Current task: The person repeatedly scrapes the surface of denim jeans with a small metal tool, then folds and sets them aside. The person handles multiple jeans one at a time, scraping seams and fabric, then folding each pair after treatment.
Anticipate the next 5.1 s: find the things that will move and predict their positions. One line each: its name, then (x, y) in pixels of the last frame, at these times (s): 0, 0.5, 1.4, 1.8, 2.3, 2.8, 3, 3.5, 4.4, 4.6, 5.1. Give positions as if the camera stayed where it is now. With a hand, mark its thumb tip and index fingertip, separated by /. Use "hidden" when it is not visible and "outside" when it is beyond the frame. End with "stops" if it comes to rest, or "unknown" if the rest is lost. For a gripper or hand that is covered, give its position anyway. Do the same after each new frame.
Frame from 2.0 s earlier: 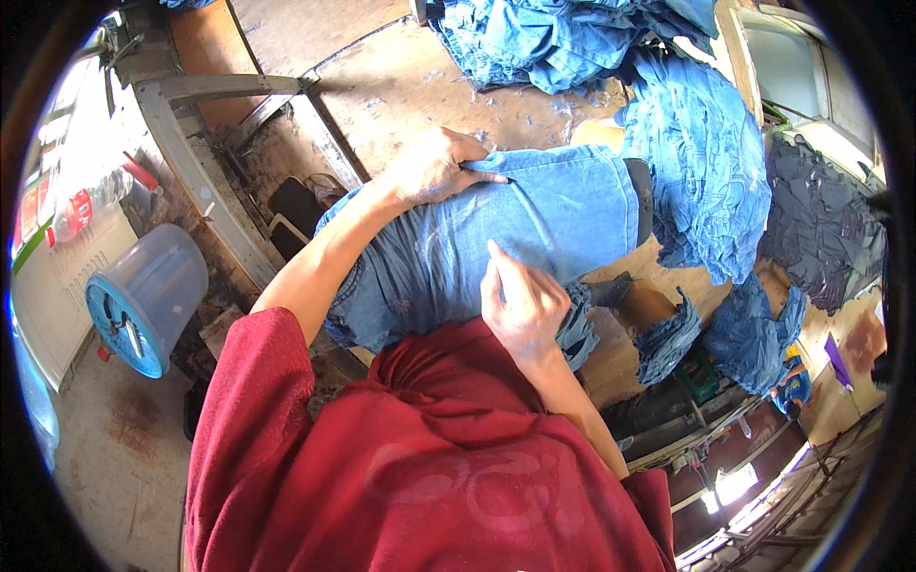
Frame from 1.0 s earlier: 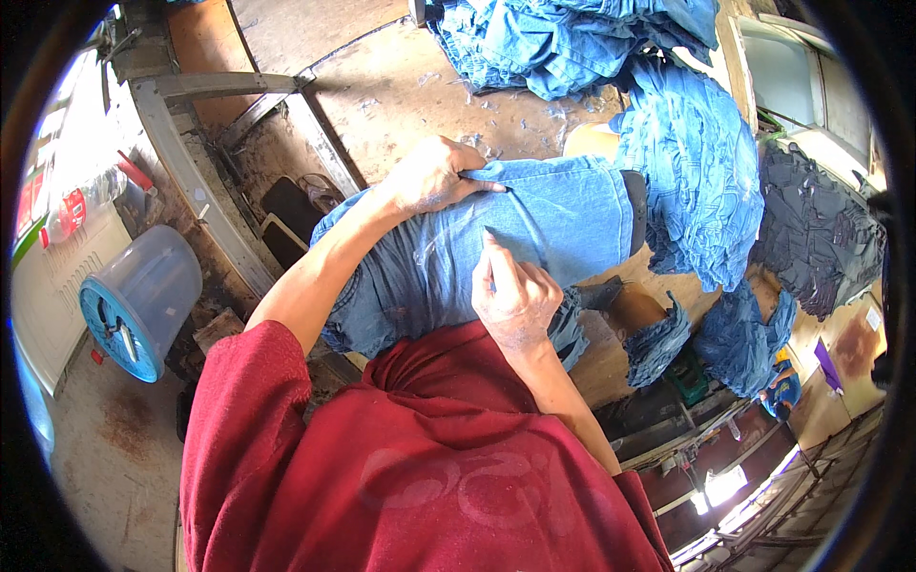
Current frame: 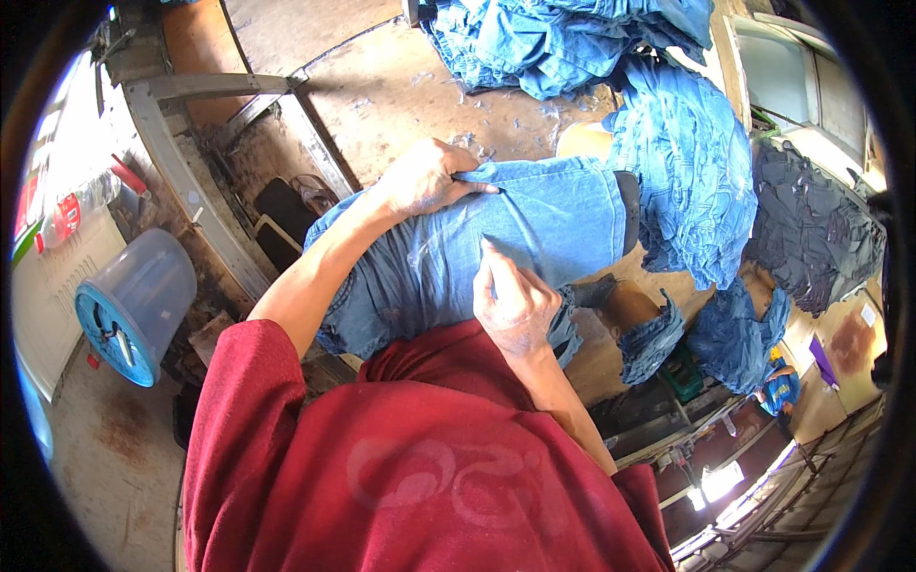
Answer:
small metal scraping tool: (488, 253) (489, 253) (492, 253) (496, 261) (480, 255) (484, 288) (485, 272) (532, 271) (516, 241) (506, 233) (537, 235)
left hand: (492, 197)/(461, 179) (489, 196)/(459, 178) (491, 196)/(463, 179) (491, 196)/(459, 179) (491, 194)/(456, 177) (490, 190)/(458, 172) (486, 187)/(460, 162) (483, 167)/(464, 132) (456, 261)/(452, 252) (456, 266)/(451, 260) (481, 277)/(474, 260)
right hand: (494, 262)/(489, 246) (494, 265)/(490, 247) (499, 264)/(494, 252) (501, 270)/(496, 253) (488, 274)/(480, 254) (490, 295)/(486, 282) (488, 279)/(483, 265) (520, 275)/(537, 258) (495, 250)/(501, 249) (475, 243)/(474, 248) (509, 251)/(499, 241)

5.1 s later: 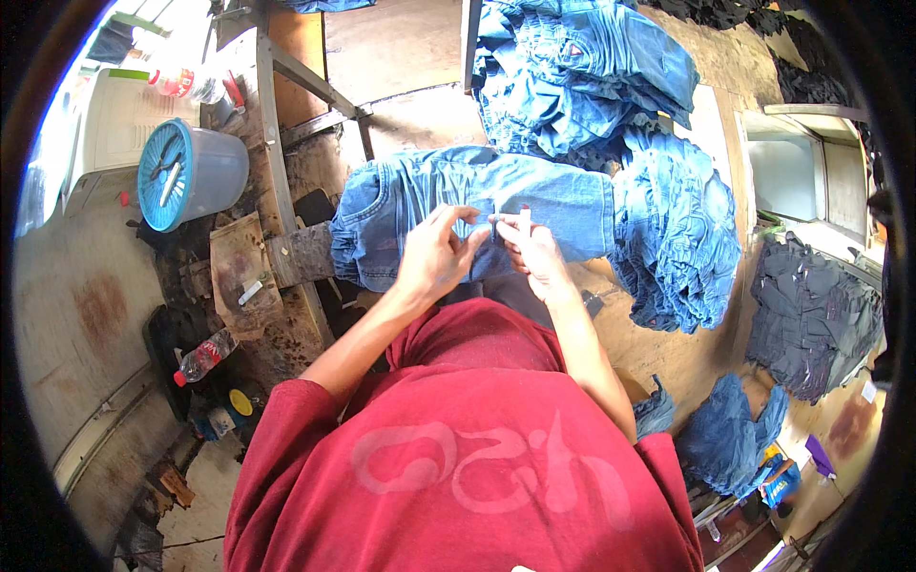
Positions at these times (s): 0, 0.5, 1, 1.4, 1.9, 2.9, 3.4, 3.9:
small metal scraping tool: (525, 220) (521, 235) (522, 207) (533, 197) (526, 232) (537, 251) (519, 260) (531, 263)
left hand: (474, 233)/(470, 218) (484, 234)/(474, 223) (489, 258)/(484, 226) (494, 270)/(480, 248) (494, 235)/(492, 240) (473, 238)/(471, 246) (488, 243)/(483, 249) (474, 237)/(481, 246)
right hand: (501, 225)/(494, 225) (499, 237)/(499, 237) (502, 210)/(498, 212) (522, 196)/(517, 198) (502, 235)/(505, 236) (518, 256)/(513, 256) (497, 256)/(496, 258) (515, 256)/(512, 260)

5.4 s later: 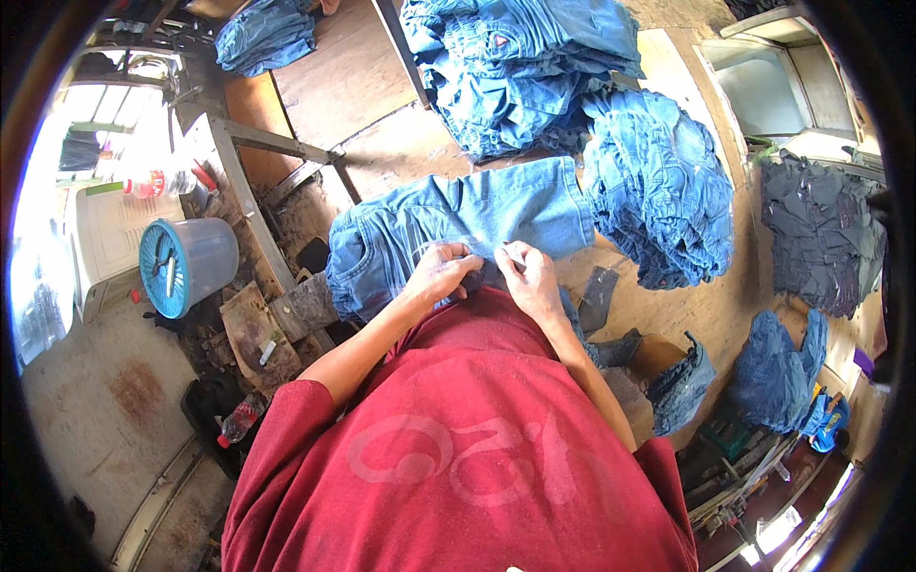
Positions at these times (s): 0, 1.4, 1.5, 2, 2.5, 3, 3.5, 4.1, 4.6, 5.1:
blue denim jeans: (458, 226) (454, 222) (454, 224) (450, 224) (446, 222) (450, 225) (452, 228) (467, 226) (549, 170) (490, 195)
small metal scraping tool: (512, 256) (467, 251) (464, 256) (486, 262) (501, 243) (498, 227) (554, 192) (596, 230) (657, 142) (537, 267)
left hand: (479, 262)/(478, 270) (434, 285)/(471, 235) (435, 283)/(470, 235) (434, 284)/(464, 232) (435, 279)/(466, 230) (437, 277)/(460, 229) (430, 268)/(443, 238) (367, 238)/(324, 228) (561, 234)/(553, 221) (407, 194)/(428, 183)
right hand: (500, 250)/(504, 256) (468, 273)/(468, 262) (470, 274)/(470, 264) (481, 261)/(489, 264) (489, 236)/(505, 248) (484, 226)/(500, 232) (545, 186)/(553, 187) (575, 224)/(588, 224) (646, 129)/(655, 128) (530, 271)/(540, 260)

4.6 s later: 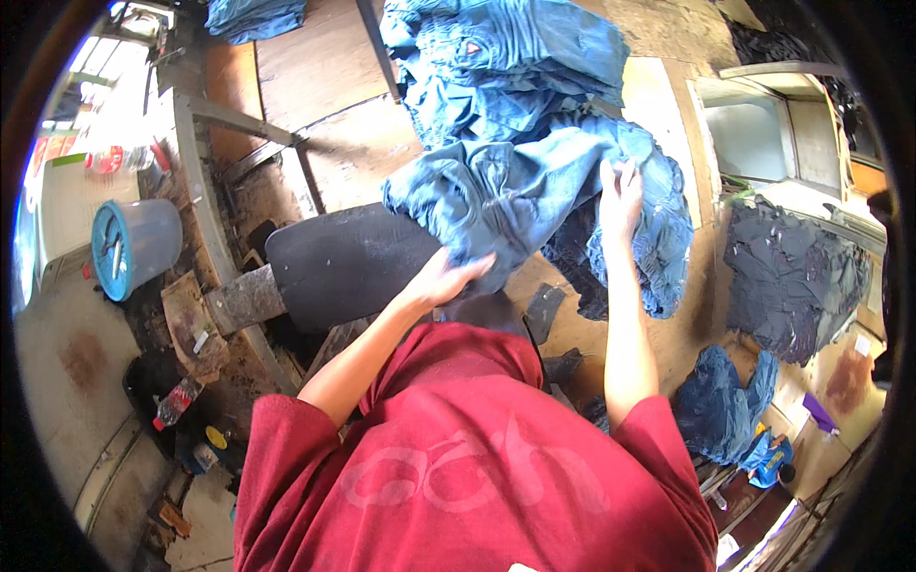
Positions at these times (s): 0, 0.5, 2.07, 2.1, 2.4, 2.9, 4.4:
blue denim jeans: (494, 193) (426, 212) (378, 253) (374, 256) (367, 264) (378, 253) (376, 243)
small metal scraping tool: (618, 177) (465, 291) (518, 297) (516, 297) (511, 295) (491, 271) (398, 240)
left hand: (493, 262)/(489, 246) (341, 203)/(367, 192) (365, 328)/(383, 295) (357, 333)/(376, 302) (389, 213)/(382, 162) (437, 178)/(412, 192) (441, 159)/(437, 152)
right hand: (608, 163)/(619, 162) (458, 294)/(468, 285) (498, 299)/(506, 288) (496, 298)/(502, 287) (486, 285)/(497, 288) (480, 269)/(488, 258) (402, 246)/(398, 235)

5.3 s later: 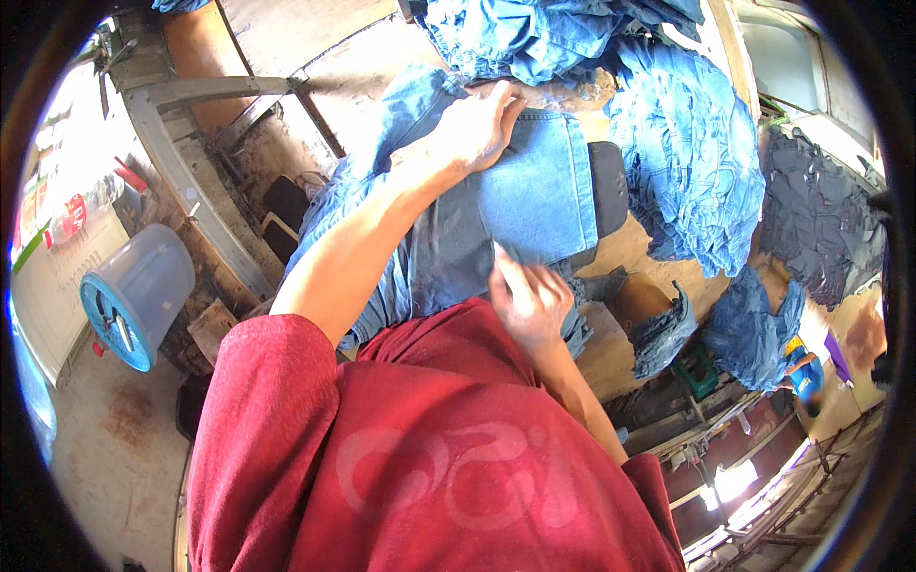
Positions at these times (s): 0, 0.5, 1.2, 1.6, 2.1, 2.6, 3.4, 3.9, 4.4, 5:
blue denim jeans: (448, 214) (450, 212) (450, 211) (451, 210) (451, 211) (451, 211) (460, 222) (446, 232) (444, 235) (446, 247)
small metal scraping tool: (498, 253) (495, 235) (497, 239) (499, 240) (502, 240) (504, 246) (529, 230) (554, 217) (567, 222) (565, 235)
left hand: (520, 105)/(513, 95) (516, 105)/(508, 97) (517, 103)/(510, 93) (516, 103)/(512, 93) (515, 102)/(508, 92) (513, 104)/(507, 95) (477, 205)/(482, 178) (465, 264)/(471, 235) (524, 248)/(506, 227) (503, 263)/(503, 270)
right hand: (503, 264)/(498, 245) (500, 238)/(498, 231) (503, 253)/(499, 241) (504, 251)/(503, 243) (507, 255)/(506, 246) (508, 254)/(509, 251) (513, 228)/(538, 208) (544, 207)/(554, 208) (543, 221)/(548, 217) (540, 235)/(542, 234)

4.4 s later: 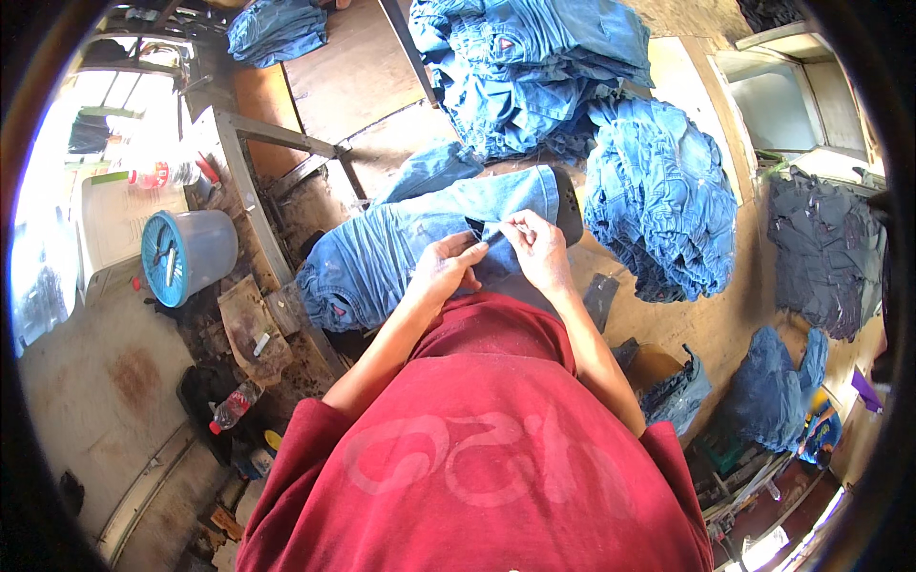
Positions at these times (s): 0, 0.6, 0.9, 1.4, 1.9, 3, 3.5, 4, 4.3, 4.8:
small metal scraping tool: (524, 229) (523, 239) (528, 249) (516, 265) (519, 270) (523, 273) (520, 273) (528, 261) stops
left hand: (485, 244)/(478, 238) (471, 260)/(472, 267) (463, 270)/(465, 279) (481, 262)/(484, 265) (479, 260)/(483, 269) (489, 261)/(489, 266) (470, 264)/(473, 269) (484, 264)/(486, 277) (485, 269)/(486, 280) (488, 273)/(489, 282)
right hand: (503, 226)/(509, 227) (500, 238)/(505, 240) (506, 242)/(510, 242) (491, 265)/(495, 264) (497, 265)/(495, 269) (500, 267)/(497, 272) (503, 268)/(499, 267) (507, 253)/(517, 268) (509, 256)/(521, 274) (508, 260)/(522, 276)

